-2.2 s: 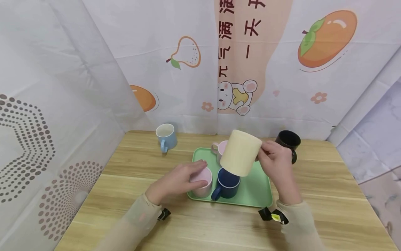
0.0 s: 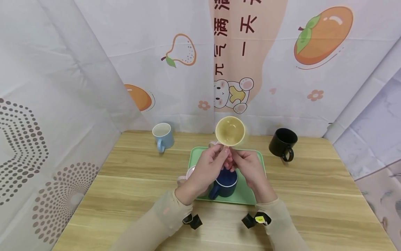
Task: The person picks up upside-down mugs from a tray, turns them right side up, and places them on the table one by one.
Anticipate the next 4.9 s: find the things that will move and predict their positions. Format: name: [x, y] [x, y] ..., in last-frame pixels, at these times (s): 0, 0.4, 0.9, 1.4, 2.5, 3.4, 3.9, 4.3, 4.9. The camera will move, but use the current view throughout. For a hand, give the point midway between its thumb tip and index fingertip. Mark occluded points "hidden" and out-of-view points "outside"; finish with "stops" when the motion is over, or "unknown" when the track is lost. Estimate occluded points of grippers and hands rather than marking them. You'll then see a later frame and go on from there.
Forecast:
pale yellow mug: [231, 132] [230, 130] [208, 121] [191, 124] [185, 135] stops
left hand: [229, 154] [222, 148] [199, 137] [185, 137] [180, 144] [179, 146] [179, 146] [177, 148] [182, 159]
right hand: [227, 154] [223, 156] [221, 173] [224, 176] stops

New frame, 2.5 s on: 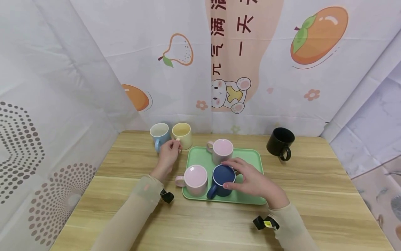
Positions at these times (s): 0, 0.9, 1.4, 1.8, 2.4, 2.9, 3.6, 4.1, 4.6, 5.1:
left hand: [177, 144] [177, 146] [177, 146] [174, 148] [180, 159] [184, 173] [181, 180] [182, 184] [183, 178] [184, 170]

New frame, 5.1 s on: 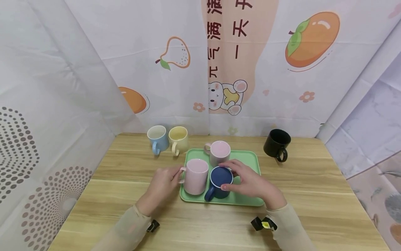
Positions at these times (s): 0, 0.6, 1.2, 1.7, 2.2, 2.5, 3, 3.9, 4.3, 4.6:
pink mug: [195, 176] [196, 171] [187, 157] [190, 142] [200, 136] [191, 139] [190, 137] [193, 136] stops
left hand: [181, 172] [179, 161] [173, 150] [186, 153] [200, 153] stops
right hand: [219, 178] [219, 178] [219, 178] [219, 178] [219, 178] [219, 177] [219, 178] [201, 154] [198, 154] [197, 154]

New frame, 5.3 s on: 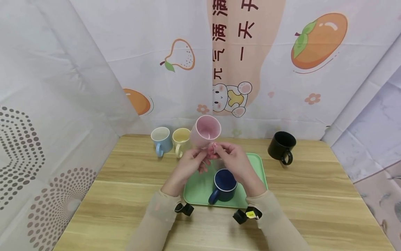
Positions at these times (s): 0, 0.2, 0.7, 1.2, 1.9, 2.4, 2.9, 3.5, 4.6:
pink mug: [206, 131] [214, 126] [241, 118] [253, 121] [252, 132] [254, 138] stops
left hand: [209, 155] [211, 159] [221, 172] [226, 180] stops
right hand: [211, 147] [218, 142] [242, 134] [252, 134] [255, 142] [256, 147] [258, 148] stops

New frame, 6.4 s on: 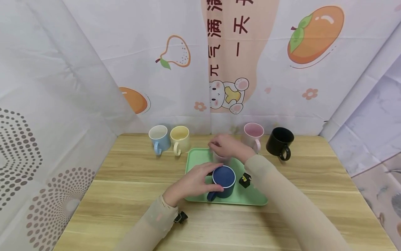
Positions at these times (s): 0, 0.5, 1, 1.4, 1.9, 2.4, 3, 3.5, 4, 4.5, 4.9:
pink mug: [221, 154] [222, 154] [225, 154] [225, 155] [228, 151] [234, 135] [237, 134] [238, 133] [237, 133] [235, 132] [233, 133]
left hand: [222, 178] [223, 178] [222, 178] [222, 178] [222, 178] [222, 178] [223, 179] [223, 179] [222, 178] [224, 159] [231, 152]
right hand: [209, 148] [225, 143] [233, 149] [235, 152] [242, 143] [248, 134] [240, 145] [235, 150] [231, 155] stops

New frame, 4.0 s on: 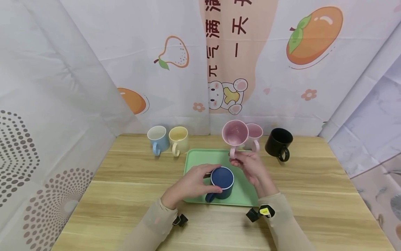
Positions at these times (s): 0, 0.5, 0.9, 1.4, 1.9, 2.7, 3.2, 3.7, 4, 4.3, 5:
pink mug: [236, 134] [233, 133] [232, 134] [228, 136] [225, 131] [209, 130] [206, 133] stops
left hand: [221, 179] [222, 160] [230, 153] [229, 154] [220, 146] [206, 139] [203, 141] [202, 140] [202, 141] [202, 141] [199, 144]
right hand: [229, 156] [227, 156] [226, 155] [224, 158] [220, 155] [220, 177] stops

